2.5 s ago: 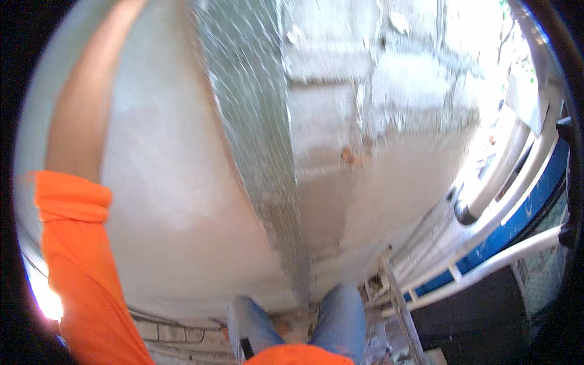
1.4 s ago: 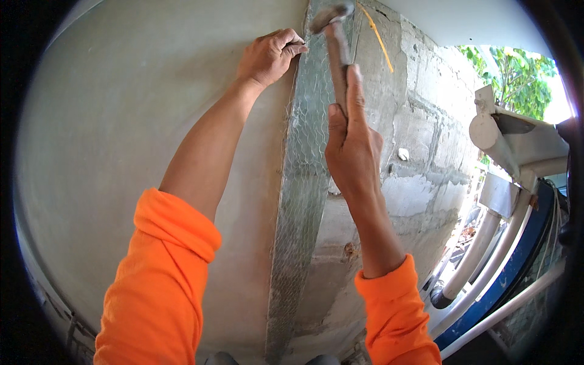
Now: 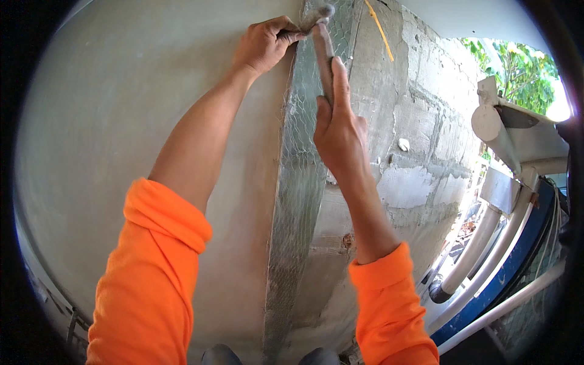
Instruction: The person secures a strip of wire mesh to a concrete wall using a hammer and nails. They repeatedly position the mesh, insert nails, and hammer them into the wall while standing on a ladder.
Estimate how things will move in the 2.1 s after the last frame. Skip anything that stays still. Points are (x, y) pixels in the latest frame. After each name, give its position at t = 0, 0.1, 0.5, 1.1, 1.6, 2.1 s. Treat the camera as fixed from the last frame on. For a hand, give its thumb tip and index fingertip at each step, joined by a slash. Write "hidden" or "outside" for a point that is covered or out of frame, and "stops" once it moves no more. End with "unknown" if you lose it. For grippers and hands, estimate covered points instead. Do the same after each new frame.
wooden-handled hammer: (325, 53) (333, 49) (351, 39) (324, 52) (386, 42) (336, 56)
right hand: (331, 92)/(353, 55) (331, 93)/(351, 58) (342, 91)/(369, 54) (327, 92)/(344, 58) (352, 78)/(389, 42) (337, 93)/(359, 55)

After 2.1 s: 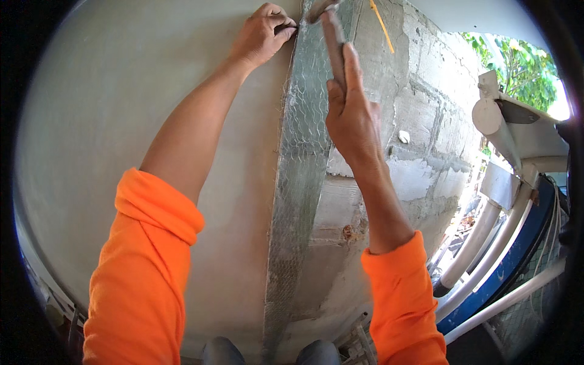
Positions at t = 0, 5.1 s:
left hand: (291, 28)/(289, 25) (347, 39)/outside
right hand: (335, 82)/(358, 43) outside

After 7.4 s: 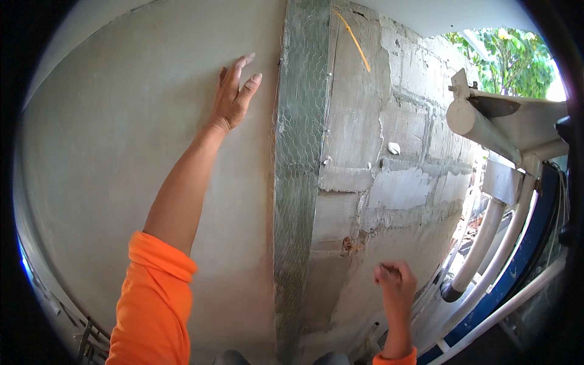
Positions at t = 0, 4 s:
left hand: (259, 77)/(253, 57) (249, 96)/(243, 76)
right hand: (379, 268)/(383, 267) (333, 299)/(336, 303)

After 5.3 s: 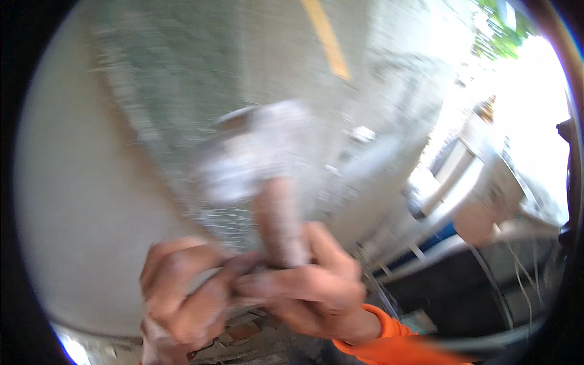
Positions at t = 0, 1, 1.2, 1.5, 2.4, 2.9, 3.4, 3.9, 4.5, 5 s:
wooden-handled hammer: (276, 214) (320, 279) (332, 279) (333, 306) (369, 277) (450, 79) hidden hidden hidden hidden
left hand: (241, 282)/(241, 257) (285, 326)/(285, 322) (286, 323)/(290, 317) (288, 323)/(295, 316) (289, 307)/(284, 283) unknown
right hand: (250, 298)/(247, 281) (309, 331)/(306, 313) (325, 316)/(342, 285) (317, 322)/(321, 309) (314, 299)/(318, 281) (274, 22)/(309, 6) unknown

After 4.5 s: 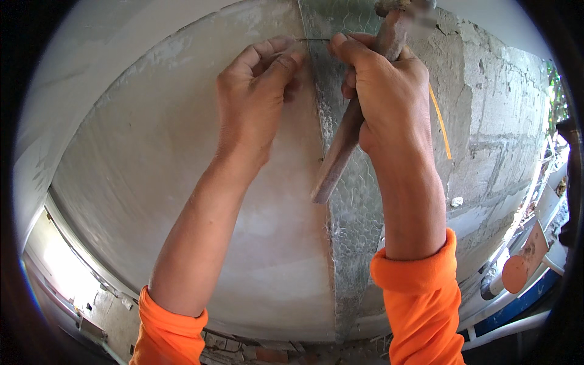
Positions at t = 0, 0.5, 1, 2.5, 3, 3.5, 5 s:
wooden-handled hammer: (381, 57) (365, 50) (367, 66) (403, 76) (381, 64) (378, 57) (383, 55)
steel nail: (315, 39) (301, 41) (313, 44) (308, 29) stops
left hand: (296, 54)/(291, 46) (302, 52)/(294, 30) (312, 51)/(312, 32) (308, 36)/(300, 34) stops
right hand: (335, 39)/(344, 44) (322, 40)/(327, 44) (329, 57)/(321, 47) (376, 134)/(393, 101) (372, 121)/(394, 106) (371, 111)/(393, 100) (385, 114)/(408, 105)

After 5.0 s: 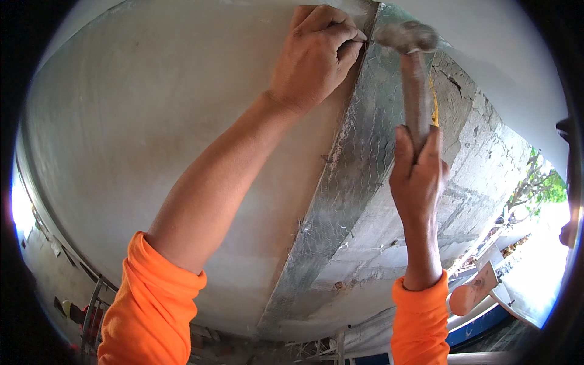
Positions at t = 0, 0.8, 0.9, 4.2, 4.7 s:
wooden-handled hammer: (415, 91) (444, 118) (449, 131) hidden hidden
right hand: (396, 140)/(416, 140) (402, 136)/(424, 133) (404, 136)/(425, 135) outside outside

